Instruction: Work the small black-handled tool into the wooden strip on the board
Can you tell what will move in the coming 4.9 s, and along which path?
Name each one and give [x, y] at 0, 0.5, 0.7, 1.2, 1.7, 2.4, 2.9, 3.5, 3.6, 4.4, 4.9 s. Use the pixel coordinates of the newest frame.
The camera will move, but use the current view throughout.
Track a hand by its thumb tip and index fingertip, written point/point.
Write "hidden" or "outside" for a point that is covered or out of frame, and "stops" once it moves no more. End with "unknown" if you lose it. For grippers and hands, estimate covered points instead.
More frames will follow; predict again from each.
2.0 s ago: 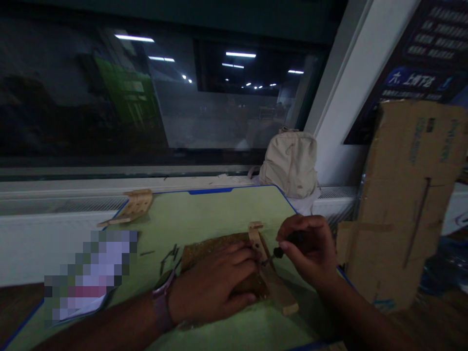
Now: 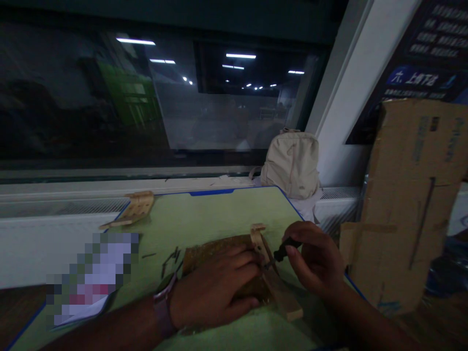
right hand: [287, 245]/[293, 240] [287, 246]/[291, 236] [288, 252]/[292, 243] [289, 248]/[291, 238] [285, 249]/[288, 237] [294, 252]/[293, 241] [287, 250]/[286, 240] [291, 255]/[291, 241] [300, 255]/[288, 241] [278, 255]/[286, 243] [278, 259]/[291, 246]

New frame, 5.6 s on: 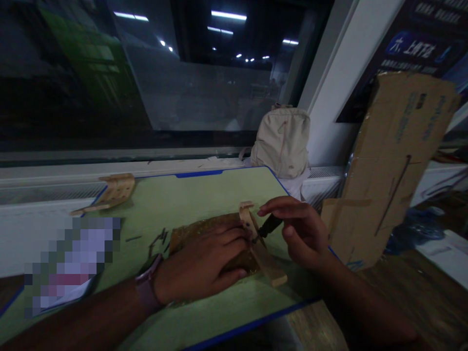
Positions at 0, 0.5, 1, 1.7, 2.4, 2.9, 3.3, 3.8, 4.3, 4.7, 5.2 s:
right hand: [282, 230]/[272, 218] [278, 238]/[266, 216] [279, 235]/[266, 217] [277, 227]/[265, 216] [272, 228]/[275, 212] [273, 231]/[271, 219] [286, 232]/[260, 215] [264, 243]/[267, 208] [266, 235]/[276, 212] [278, 228]/[269, 214] [276, 226]/[270, 212]

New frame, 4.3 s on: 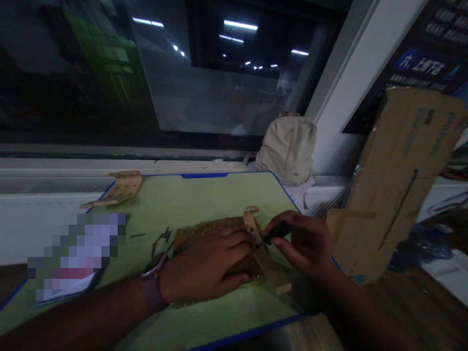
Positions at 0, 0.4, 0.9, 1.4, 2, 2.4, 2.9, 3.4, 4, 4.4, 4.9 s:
right hand: [271, 241]/[284, 218] [284, 235]/[276, 220] [282, 232]/[277, 219] [284, 234]/[276, 220] [280, 238]/[270, 225] [281, 251]/[274, 227] [287, 239]/[277, 221] [281, 239]/[274, 219] [280, 231]/[272, 215] [278, 237]/[280, 222] [280, 236]/[281, 224]

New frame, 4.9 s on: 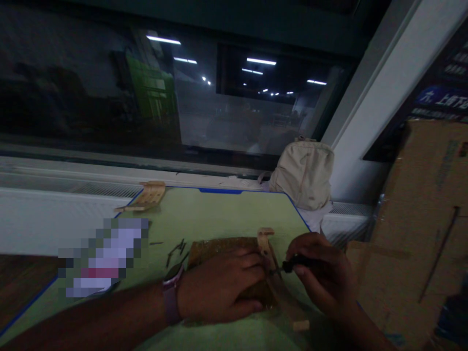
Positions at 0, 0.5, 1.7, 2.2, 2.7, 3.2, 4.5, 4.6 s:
right hand: [297, 264]/[299, 252] [297, 257]/[303, 248] [296, 253]/[306, 248] [297, 257]/[305, 248] [297, 255]/[304, 244] [296, 260]/[295, 247] [298, 270]/[297, 252] [310, 273]/[293, 249]

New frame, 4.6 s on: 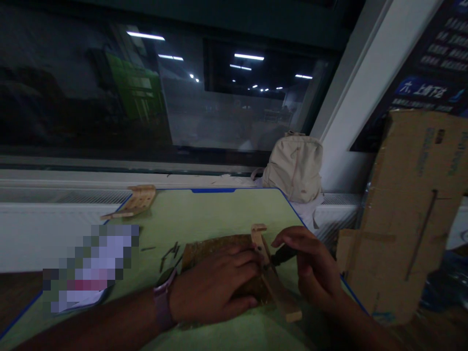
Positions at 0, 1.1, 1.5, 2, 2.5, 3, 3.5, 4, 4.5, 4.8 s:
right hand: [300, 265]/[283, 243] [286, 252]/[292, 243] [288, 249]/[296, 241] [289, 249]/[293, 240] [289, 249]/[291, 241] [287, 249]/[288, 239] [283, 248]/[286, 235] [286, 255]/[281, 242] [285, 251]/[282, 237] [284, 256]/[286, 241]

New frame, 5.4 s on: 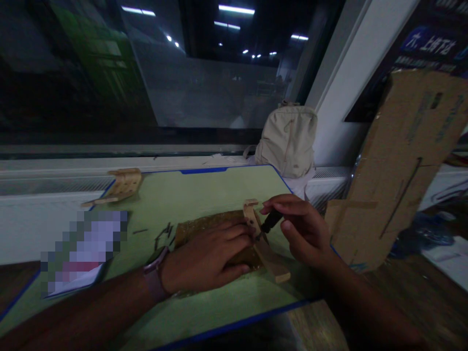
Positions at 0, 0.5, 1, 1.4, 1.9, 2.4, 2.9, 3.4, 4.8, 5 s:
right hand: [283, 224]/[273, 210] [282, 224]/[275, 214] [283, 223]/[275, 214] [280, 227]/[273, 211] [282, 225]/[275, 212] [282, 229]/[274, 217] [284, 229]/[277, 215] [285, 238]/[263, 209] [277, 224]/[278, 211] [272, 227]/[279, 216]

